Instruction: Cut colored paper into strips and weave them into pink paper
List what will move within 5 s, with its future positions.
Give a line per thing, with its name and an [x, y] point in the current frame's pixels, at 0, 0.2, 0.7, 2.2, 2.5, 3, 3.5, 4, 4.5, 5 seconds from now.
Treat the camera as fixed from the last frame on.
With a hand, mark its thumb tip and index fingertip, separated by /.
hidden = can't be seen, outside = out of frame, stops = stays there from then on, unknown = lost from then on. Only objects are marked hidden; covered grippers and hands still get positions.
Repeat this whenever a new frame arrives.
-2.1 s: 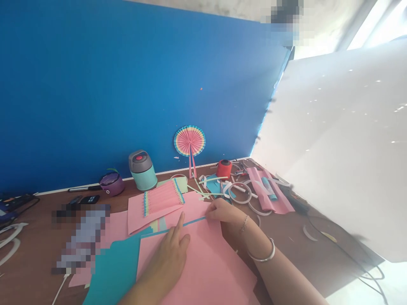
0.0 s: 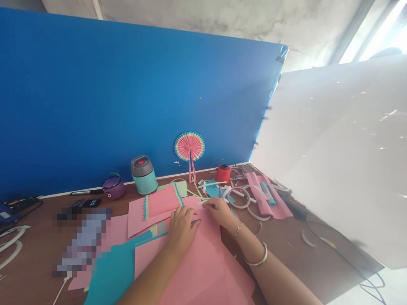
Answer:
pink paper sheet with blue edge: [179, 263] [179, 262] [179, 262] [199, 257] stops
pale green paper strip: [203, 198] [204, 202] [208, 199] [186, 216] [175, 210] [178, 225] [185, 226] stops
left hand: [197, 220]/[198, 217] [197, 221]/[198, 225] [191, 232]/[201, 234] [183, 226]/[188, 237] [165, 189]/[166, 190] [165, 224]/[168, 238] [164, 261]/[176, 250] [167, 264]/[177, 248] stops
right hand: [207, 206]/[202, 207] [208, 204]/[201, 201] [215, 194]/[209, 191] [184, 218]/[181, 214] [185, 215]/[182, 214] [187, 223]/[184, 224] [180, 228]/[176, 223] [177, 226]/[174, 222] [176, 228]/[174, 225] [178, 228]/[174, 227]

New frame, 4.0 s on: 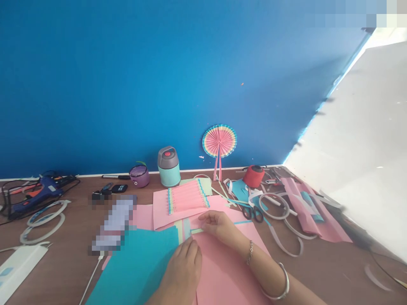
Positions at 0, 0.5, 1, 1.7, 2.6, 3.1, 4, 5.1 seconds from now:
right hand: [202, 227]/[199, 221] [202, 228]/[199, 224] [203, 228]/[199, 226] [204, 228]/[199, 226] [209, 228]/[203, 224] [216, 226]/[208, 218] [216, 226]/[207, 221] [231, 227]/[221, 221]

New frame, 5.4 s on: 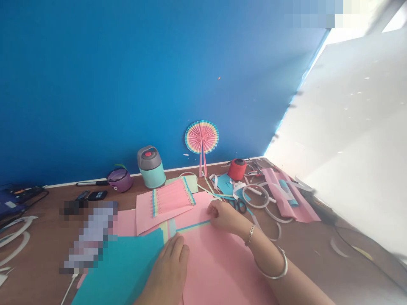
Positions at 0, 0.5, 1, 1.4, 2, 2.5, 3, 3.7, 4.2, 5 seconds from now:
pink paper sheet with blue edge: [214, 259] [213, 259] [212, 257] [216, 247] [201, 262] [194, 258] [193, 260] [191, 268] stops
pale green paper strip: [203, 225] [204, 224] [203, 222] [198, 215] [194, 226] [187, 225] [185, 226] [183, 229] stops
left hand: [177, 263]/[187, 250] [177, 261]/[187, 253] [165, 253]/[178, 245] [192, 264]/[200, 240] [185, 259]/[187, 265] [192, 268]/[196, 255] [182, 268]/[197, 251] [188, 251]/[195, 251] [193, 251]/[197, 245] [194, 251]/[196, 247]
right hand: [220, 222]/[210, 216] [226, 214]/[219, 211] [225, 214]/[225, 215] [223, 201]/[220, 203] [215, 199]/[213, 199] [222, 192]/[219, 194] [222, 215]/[218, 218] [211, 220]/[214, 222] [213, 223]/[215, 225] [207, 210]/[210, 213]

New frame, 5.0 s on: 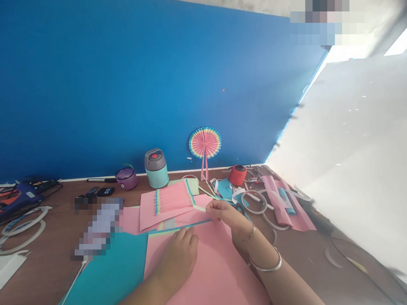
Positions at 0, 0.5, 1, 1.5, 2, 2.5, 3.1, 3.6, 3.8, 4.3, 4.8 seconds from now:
right hand: [206, 212]/[208, 215] [203, 214]/[207, 215] [206, 212]/[207, 214] [204, 217]/[208, 223] [206, 218]/[203, 218] [209, 221]/[205, 221] stops

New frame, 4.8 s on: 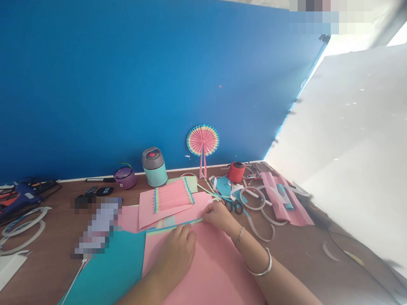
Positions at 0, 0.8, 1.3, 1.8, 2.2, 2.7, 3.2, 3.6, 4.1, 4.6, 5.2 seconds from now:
right hand: [206, 218]/[203, 220] [209, 219]/[203, 219] [213, 218]/[207, 218] [214, 219]/[208, 220] [216, 216]/[218, 219] [210, 220]/[212, 220] [213, 217]/[217, 220] [214, 218]/[221, 218] [216, 218]/[218, 220] [216, 200]/[211, 192] [205, 220]/[211, 221]

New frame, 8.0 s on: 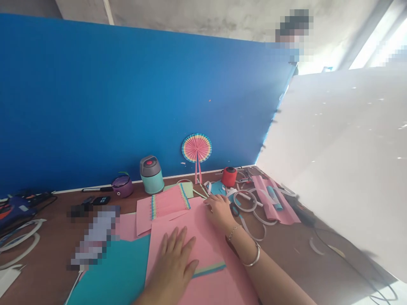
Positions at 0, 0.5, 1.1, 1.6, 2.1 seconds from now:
white tape roll: [245, 201] [245, 201] [243, 199] [232, 184] [192, 202]
left hand: [195, 260]/[197, 239] [195, 261]/[197, 240] [195, 262]/[197, 241] [188, 250]/[191, 233] [170, 231]/[176, 217]
right hand: [211, 206]/[205, 205] [215, 203]/[210, 203] [237, 205]/[237, 202] [224, 190]/[222, 188] [195, 217]/[190, 216]

